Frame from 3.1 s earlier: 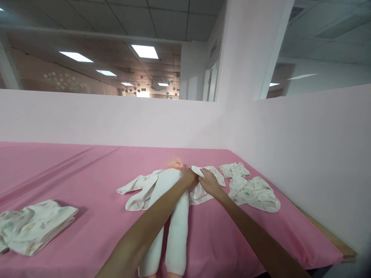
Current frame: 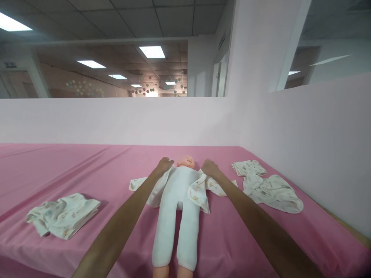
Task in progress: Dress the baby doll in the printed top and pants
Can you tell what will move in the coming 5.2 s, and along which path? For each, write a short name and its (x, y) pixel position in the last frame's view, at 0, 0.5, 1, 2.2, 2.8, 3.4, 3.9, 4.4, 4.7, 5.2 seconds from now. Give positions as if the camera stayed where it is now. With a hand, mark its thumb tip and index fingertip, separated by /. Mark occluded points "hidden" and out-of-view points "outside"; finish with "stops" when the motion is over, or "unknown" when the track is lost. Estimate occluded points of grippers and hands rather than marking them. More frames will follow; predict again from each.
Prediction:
white printed baby top: (182, 182) (185, 174) stops
baby doll: (180, 198) (184, 191) stops
left hand: (173, 161)/(169, 163) (181, 153)/(180, 156) (175, 168)/(172, 167) (182, 164)/(183, 164) (185, 163)/(187, 164) (183, 164)/(185, 162) (183, 163)/(184, 164) (182, 165)/(183, 164) (185, 165)/(183, 165) (183, 165)/(185, 168)
right hand: (203, 169)/(203, 168) (196, 156)/(193, 157) (197, 168)/(195, 167) (190, 162)/(187, 166) (190, 162)/(188, 166) (190, 161)/(187, 164) (189, 161)/(186, 163) (187, 162)/(185, 166) (187, 161)/(184, 165) (185, 163)/(180, 163)

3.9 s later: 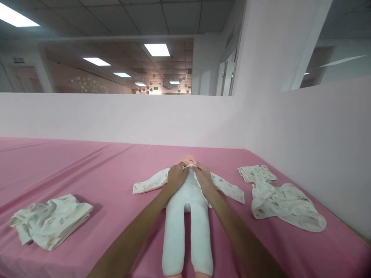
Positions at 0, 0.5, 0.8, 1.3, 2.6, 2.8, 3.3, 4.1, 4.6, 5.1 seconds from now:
left hand: (186, 166)/(186, 167) (185, 168)/(186, 167) (187, 168)/(186, 168) (186, 168)/(187, 172) (176, 174)/(178, 174) (178, 176)/(180, 175) (181, 177)/(182, 179) (180, 176)/(182, 173) (183, 178)/(183, 181) (183, 179)/(184, 184)
right hand: (192, 164)/(189, 167) (190, 166)/(188, 170) (191, 165)/(186, 169) (188, 167)/(183, 167) (189, 180)/(190, 176) (197, 180)/(195, 183) (206, 183)/(200, 183) (198, 176)/(195, 174) (191, 176)/(188, 179) (187, 180)/(182, 181)

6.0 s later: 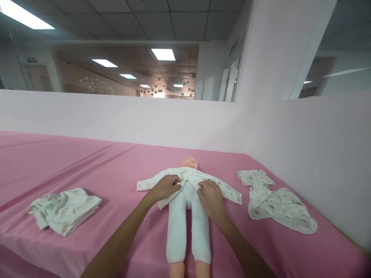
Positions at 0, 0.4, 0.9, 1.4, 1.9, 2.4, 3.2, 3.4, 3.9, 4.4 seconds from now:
left hand: (180, 184)/(179, 187) (184, 184)/(183, 188) (188, 187)/(186, 194) (187, 188)/(185, 194) (186, 188)/(187, 193) (188, 185)/(184, 192) (188, 185)/(184, 192) (189, 185)/(185, 193) (188, 185)/(183, 193) (188, 187)/(186, 191)
right hand: (203, 188)/(197, 185) (200, 183)/(197, 185) (195, 190)/(190, 186) (192, 193)/(186, 190) (191, 194)/(183, 189) (192, 195)/(187, 186) (189, 198)/(187, 194) (189, 197)/(187, 191) stops

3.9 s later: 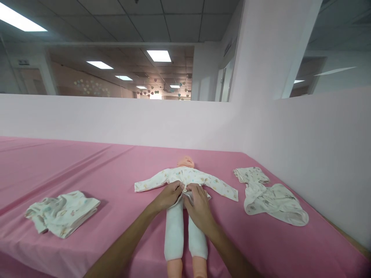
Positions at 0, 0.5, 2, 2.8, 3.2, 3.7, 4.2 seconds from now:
white printed baby top: (185, 178) (186, 179) (185, 180) (178, 186) stops
white printed baby pants: (64, 213) (64, 213) (64, 213) (73, 208) (106, 219) (159, 236) hidden
left hand: (185, 184)/(181, 192) (185, 186)/(184, 190) (173, 174)/(173, 181) (80, 196)/(79, 198) (123, 191)/(128, 191) (125, 208)/(132, 207) (147, 262)/(139, 209)
right hand: (187, 194)/(185, 191) (188, 193)/(185, 192) (198, 181)/(196, 179) (199, 183)/(198, 181) (148, 223)/(156, 188) (195, 193)/(195, 205) unknown

